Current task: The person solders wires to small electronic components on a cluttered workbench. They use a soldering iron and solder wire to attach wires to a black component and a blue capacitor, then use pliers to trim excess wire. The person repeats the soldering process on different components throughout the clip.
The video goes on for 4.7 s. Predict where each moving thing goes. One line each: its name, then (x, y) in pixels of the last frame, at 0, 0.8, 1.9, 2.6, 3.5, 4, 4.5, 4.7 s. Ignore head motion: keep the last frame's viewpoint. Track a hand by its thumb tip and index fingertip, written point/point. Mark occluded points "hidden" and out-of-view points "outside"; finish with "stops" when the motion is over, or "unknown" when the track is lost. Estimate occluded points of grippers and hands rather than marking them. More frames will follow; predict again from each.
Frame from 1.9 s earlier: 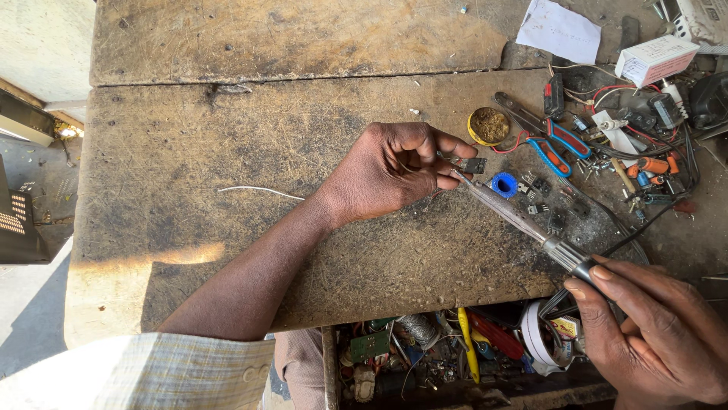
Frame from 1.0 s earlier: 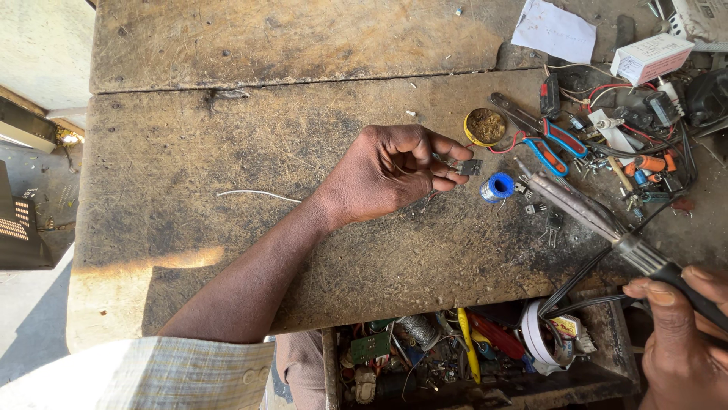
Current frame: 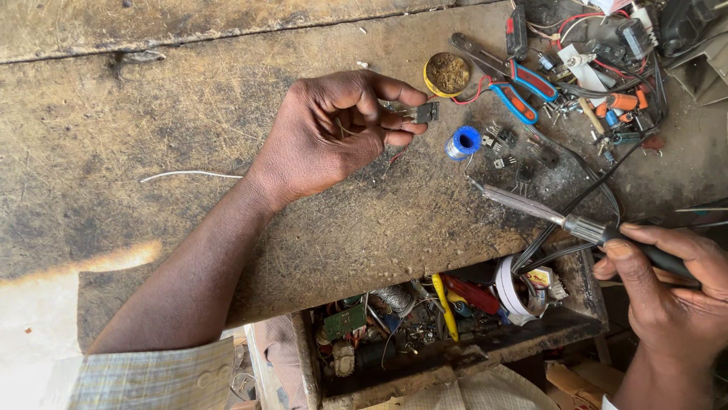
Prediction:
soldering iron with black handle: (570, 223) hidden (518, 16) outside outside (595, 31) (608, 145) (585, 162)
left hand: (385, 131)/(361, 135) (389, 134)/(370, 131) (392, 134)/(377, 125) (383, 132)/(376, 134) (379, 132)/(375, 135) (377, 133)/(368, 133) stops
right hand: (619, 237)/(630, 232) (676, 217)/(655, 211) (460, 112)/(486, 93) (446, 105)/(480, 74) (447, 97)/(479, 72) (591, 103)/(593, 100) (629, 213)/(618, 200) (615, 219)/(603, 214)

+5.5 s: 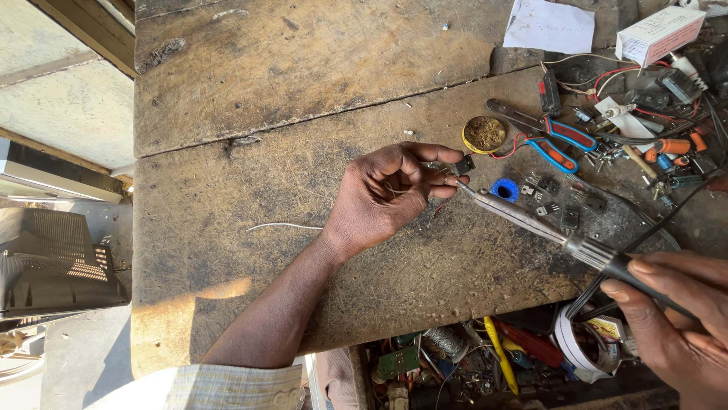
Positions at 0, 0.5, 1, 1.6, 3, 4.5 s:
soldering iron with black handle: (571, 245) (563, 241) (559, 239) (558, 239) (559, 242) (555, 245)
right hand: (613, 291)/(642, 272) (601, 282)/(632, 258) (598, 283)/(625, 261) (599, 280)/(626, 264) (598, 289)/(625, 265) (590, 289)/(620, 262)

